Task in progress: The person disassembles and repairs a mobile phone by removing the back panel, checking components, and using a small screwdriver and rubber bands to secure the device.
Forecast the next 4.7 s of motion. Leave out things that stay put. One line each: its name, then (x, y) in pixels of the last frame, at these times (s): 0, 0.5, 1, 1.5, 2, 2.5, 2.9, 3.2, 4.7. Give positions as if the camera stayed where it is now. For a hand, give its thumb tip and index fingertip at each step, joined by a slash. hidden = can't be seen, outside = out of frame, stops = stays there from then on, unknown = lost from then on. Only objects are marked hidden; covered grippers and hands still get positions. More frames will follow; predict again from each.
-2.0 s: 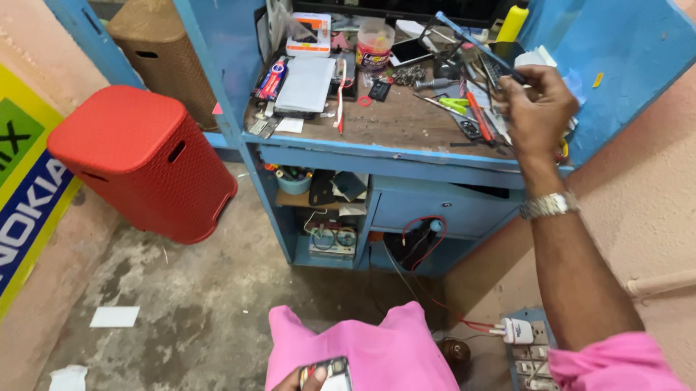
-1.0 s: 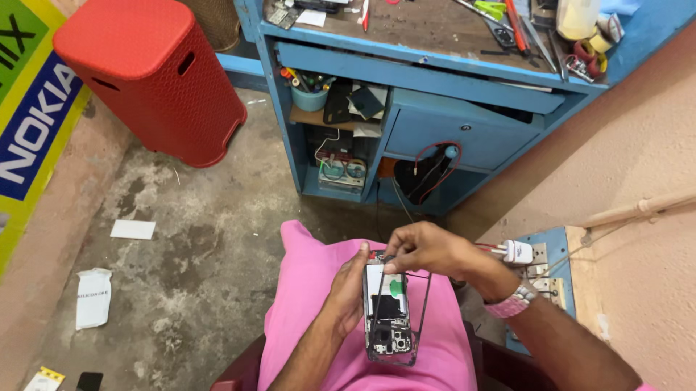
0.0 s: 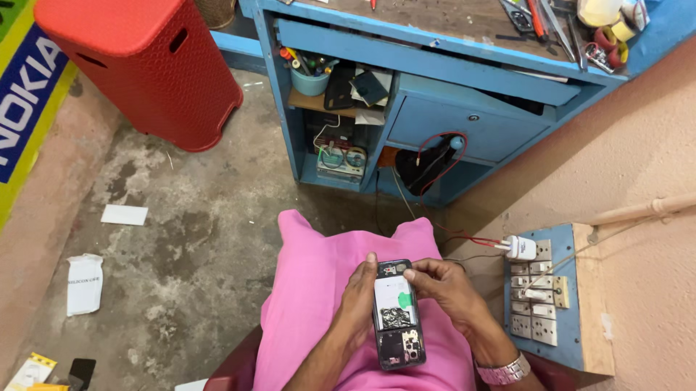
smartphone with exposed internals: (398, 314) (400, 318) (391, 301) (398, 269) (383, 235) (386, 244) (386, 263) (400, 291) (403, 299)
thin dark blue phone frame: (398, 314) (400, 318) (391, 301) (398, 269) (383, 235) (386, 244) (386, 263) (400, 291) (403, 299)
left hand: (369, 256)/(391, 264) (378, 278)/(400, 281) (362, 251)/(385, 255) (377, 279)/(392, 281) (369, 267)/(381, 255) (383, 304)/(388, 278) (361, 279)/(376, 275) (372, 293)/(385, 292) (361, 322)/(374, 300)
right hand: (408, 273)/(403, 273) (423, 284)/(416, 282) (415, 291)/(404, 287) (427, 259)/(415, 254) (421, 283)/(411, 286) (421, 279)/(408, 281) (417, 285)/(403, 289) (422, 258)/(404, 257) (423, 300)/(425, 287)

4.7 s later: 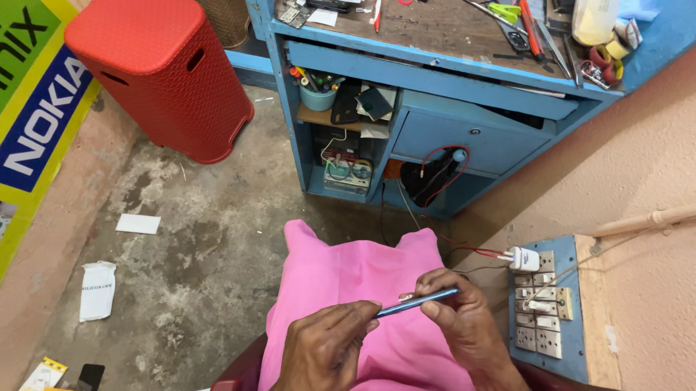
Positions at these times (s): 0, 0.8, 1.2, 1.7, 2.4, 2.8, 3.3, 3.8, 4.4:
smartphone with exposed internals: (402, 307) (410, 308) (412, 305) (411, 306) (414, 301) (421, 287) (418, 299) (419, 306) (414, 309)
thin dark blue phone frame: (402, 307) (410, 310) (412, 308) (411, 309) (414, 305) (421, 287) (418, 303) (419, 310) (414, 314)
left hand: (361, 330)/(373, 308) (358, 335)/(355, 304) (358, 325)/(344, 299) (352, 326)/(348, 310) (354, 316)/(364, 295) (356, 300)/(366, 281) (397, 337)/(392, 295) (404, 337)/(401, 307) (408, 331)/(400, 310)
right hand: (422, 309)/(425, 296) (443, 311)/(445, 301) (447, 310)/(448, 299) (445, 312)/(447, 302) (453, 307)/(456, 295) (462, 288)/(461, 277) (455, 307)/(459, 295) (453, 316)/(459, 302) (437, 313)/(450, 303)

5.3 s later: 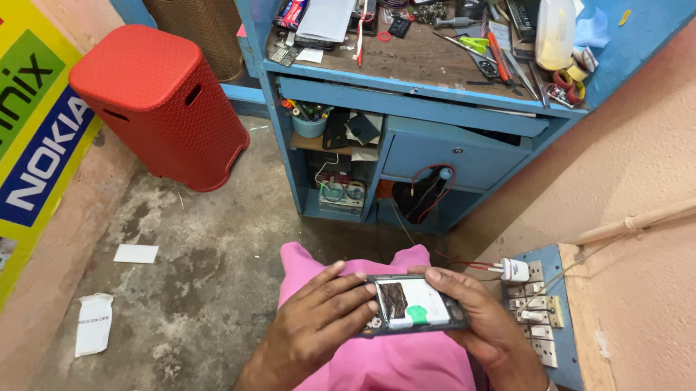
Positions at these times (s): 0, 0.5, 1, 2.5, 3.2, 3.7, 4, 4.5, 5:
smartphone with exposed internals: (402, 305) (396, 299) (394, 311) (381, 317) (371, 314) (349, 307) (345, 318) (348, 329) (350, 330)
thin dark blue phone frame: (402, 305) (396, 297) (394, 304) (381, 310) (371, 307) (349, 307) (345, 318) (348, 329) (350, 330)
left hand: (364, 322)/(371, 300) (363, 315)/(361, 295) (381, 316)/(381, 300) (367, 331)/(369, 295) (318, 321)/(318, 305) (316, 293)/(301, 263) (326, 286)/(315, 262) (328, 292)/(319, 267) (328, 293)/(320, 269)
right hand: (435, 272)/(412, 273) (430, 304)/(431, 286) (420, 313)/(414, 300) (426, 311)/(416, 297) (441, 300)/(427, 285) (415, 312)/(406, 303) (393, 352)/(379, 332) (393, 367)/(384, 346) (397, 371)/(388, 352)

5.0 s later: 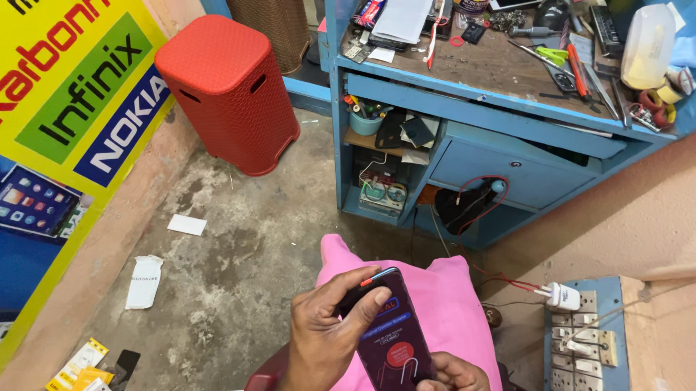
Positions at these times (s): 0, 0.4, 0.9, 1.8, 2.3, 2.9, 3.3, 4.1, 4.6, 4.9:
smartphone with exposed internals: (389, 336) (389, 335) (388, 330) (414, 328) (406, 324) (407, 319) (402, 319) (388, 299) (388, 292) (389, 283)
thin dark blue phone frame: (389, 336) (389, 335) (388, 330) (414, 320) (406, 324) (407, 319) (402, 319) (388, 299) (388, 292) (389, 283)
left hand: (384, 295)/(377, 270) (384, 298)/(379, 273) (383, 299)/(374, 277) (375, 314)/(373, 294) (406, 295)/(398, 276) (387, 296)/(391, 273) (379, 293)/(382, 268) (354, 255)/(356, 235) (341, 250)/(345, 237) (343, 248)/(346, 239)
right hand: (427, 386)/(419, 366) (426, 378)/(416, 361) (432, 363)/(426, 346) (466, 345)/(462, 329) (445, 341)/(444, 335) (448, 339)/(442, 334) (443, 346)/(433, 338) (432, 343)/(424, 316) (434, 322)/(423, 306) (434, 301)/(424, 294)

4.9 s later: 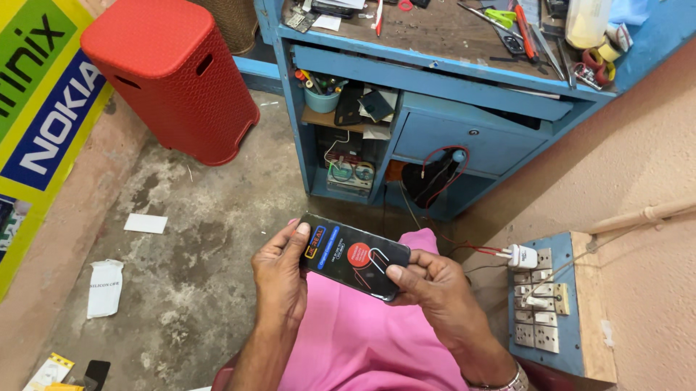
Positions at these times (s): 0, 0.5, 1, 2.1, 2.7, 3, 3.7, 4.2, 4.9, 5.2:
smartphone with exposed internals: (351, 257) (357, 300) (366, 289) (376, 291) (377, 295) (380, 299) (378, 299) (373, 299) (368, 297) (365, 301)
thin dark blue phone frame: (351, 257) (357, 300) (369, 279) (376, 291) (377, 295) (380, 299) (378, 291) (373, 292) (368, 297) (365, 301)
left hand: (301, 228)/(305, 219) (360, 285)/(360, 244) (354, 284)/(356, 269) (372, 304)/(367, 283) (380, 309)/(377, 286) (383, 309)/(378, 290) (373, 305)/(377, 281) (359, 304)/(363, 284) (362, 309)/(363, 284) (361, 310)/(362, 288)
right hand: (395, 270)/(387, 264) (384, 303)/(380, 295) (403, 299)/(402, 281) (407, 304)/(405, 279) (405, 308)/(398, 283) (404, 312)/(396, 287) (399, 305)/(395, 279) (388, 312)/(390, 295) (380, 314)/(382, 291) (376, 315)/(379, 285)

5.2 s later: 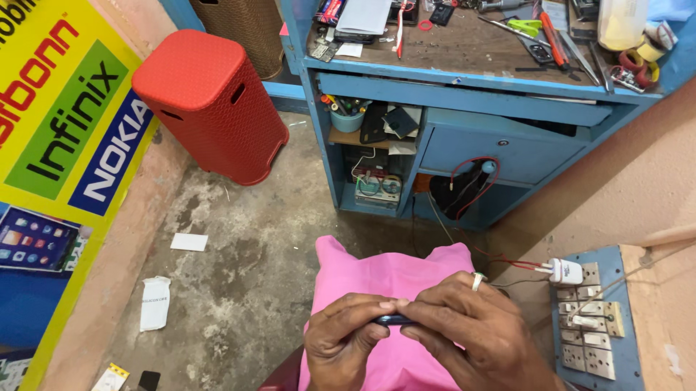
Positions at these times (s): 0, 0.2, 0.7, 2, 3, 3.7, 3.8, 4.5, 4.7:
smartphone with exposed internals: (396, 320) (402, 319) (398, 318) (443, 297) (419, 326) (409, 337) (408, 339) (405, 325) (401, 322)
thin dark blue phone frame: (396, 320) (402, 319) (398, 318) (443, 297) (419, 322) (409, 337) (408, 339) (405, 325) (401, 322)
left hand: (391, 329)/(392, 306) (383, 328)/(387, 307) (380, 329)/(387, 307) (386, 336)/(389, 311) (391, 338)/(388, 319) (402, 357)/(399, 327) (402, 357)/(400, 328) (393, 328)/(387, 310) (389, 324)/(386, 308)
right hand: (407, 334)/(409, 305) (412, 330)/(420, 302) (412, 331)/(419, 305) (471, 298)/(466, 265) (437, 331)/(437, 302) (428, 344)/(431, 318) (430, 345)/(431, 318) (423, 331)/(431, 313) (422, 329)/(430, 317)

